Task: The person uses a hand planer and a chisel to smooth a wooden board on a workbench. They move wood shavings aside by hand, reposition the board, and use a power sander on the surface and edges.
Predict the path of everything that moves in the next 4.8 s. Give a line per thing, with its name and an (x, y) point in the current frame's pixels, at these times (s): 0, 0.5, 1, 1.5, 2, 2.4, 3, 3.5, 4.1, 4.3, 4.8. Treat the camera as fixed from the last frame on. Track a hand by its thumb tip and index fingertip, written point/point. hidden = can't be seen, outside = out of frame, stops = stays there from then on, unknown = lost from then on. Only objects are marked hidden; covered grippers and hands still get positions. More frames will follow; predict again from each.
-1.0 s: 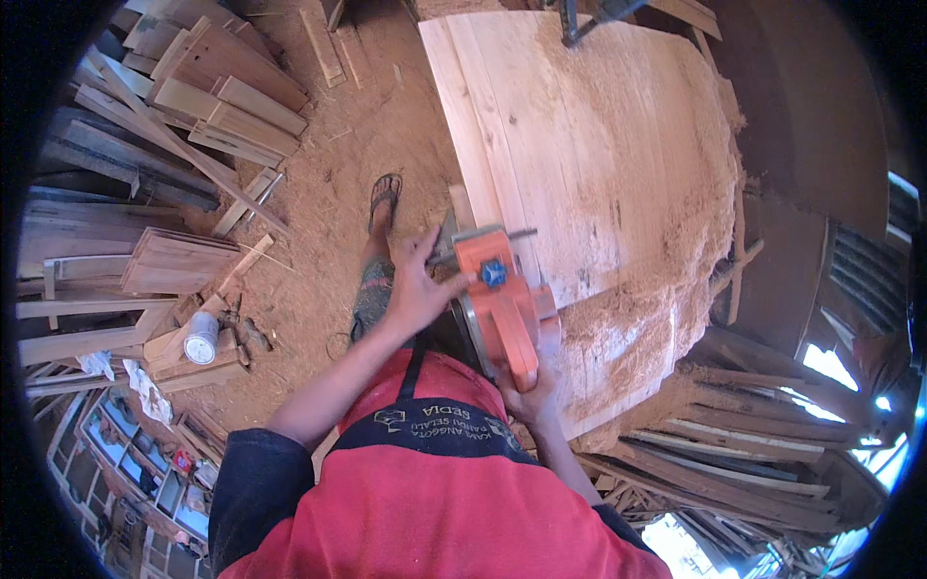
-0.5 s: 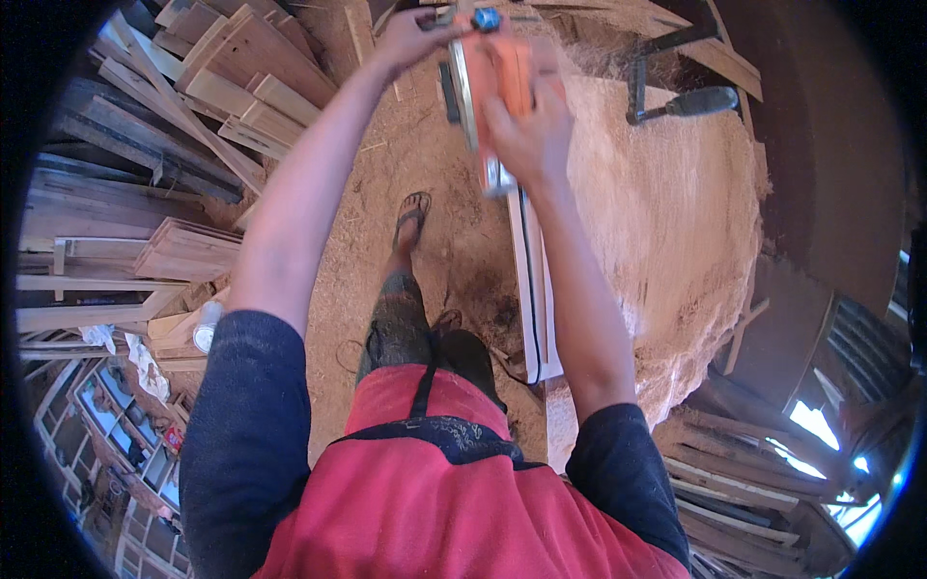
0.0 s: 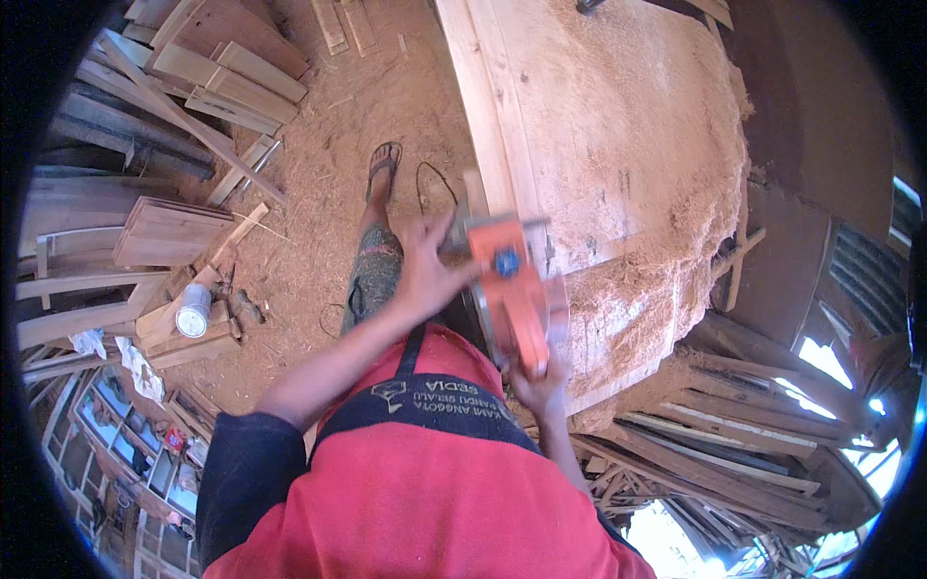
orange electric hand planer: (514, 300) (485, 147) (457, 26) (518, 322) (475, 79) (471, 63) (519, 309) (473, 60) (519, 306) (518, 308) (484, 118)
left hand: (482, 266)/(448, 212) (449, 103)/(418, 68) outside (487, 291)/(459, 236) (439, 44)/(417, 22) (431, 4)/(413, 0) (484, 274)/(452, 218) (433, 19)/(412, 6) (487, 276)/(453, 215) (485, 280)/(454, 218) (447, 92)/(412, 48)
right hand: (514, 359)/(523, 349) (478, 211)/(495, 189) (441, 21)/(466, 7) (517, 380)/(527, 365) (465, 117)/(488, 89) (465, 73)/(487, 57) (517, 369)/(525, 353) (464, 89)/(482, 70) (514, 362)/(528, 347) (515, 368)/(527, 362) (480, 188)/(498, 160)

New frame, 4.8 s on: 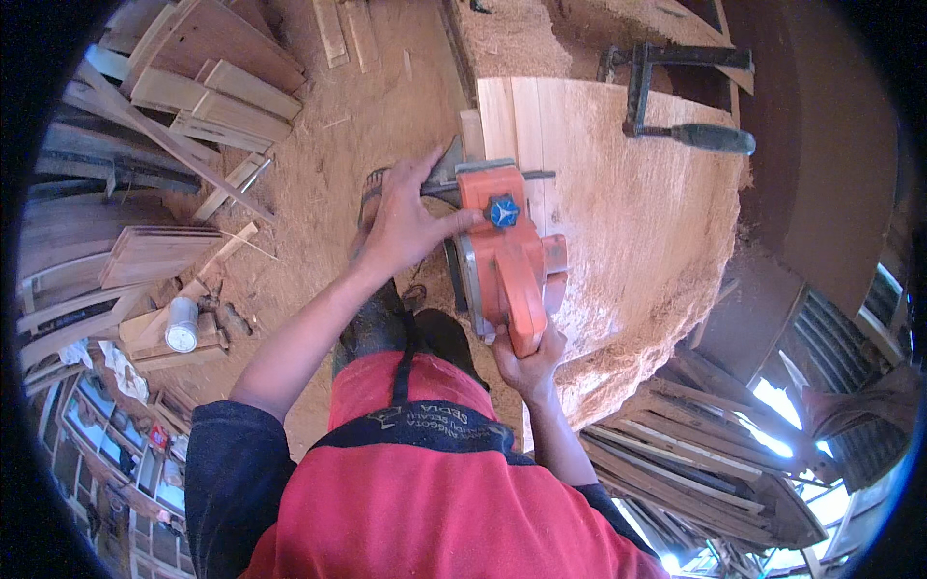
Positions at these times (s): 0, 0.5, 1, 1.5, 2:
orange electric hand planer: (510, 261) (496, 72) (522, 361) (516, 155) (523, 312)
left hand: (474, 220)/(437, 150) (453, 16)/outside (496, 342)/(469, 280) (478, 96)/(445, 43) (485, 275)/(458, 213)
right hand: (499, 330)/(517, 304) (495, 88)/(521, 67) (517, 411)/(522, 401) (515, 212)/(525, 200) (517, 370)/(525, 355)

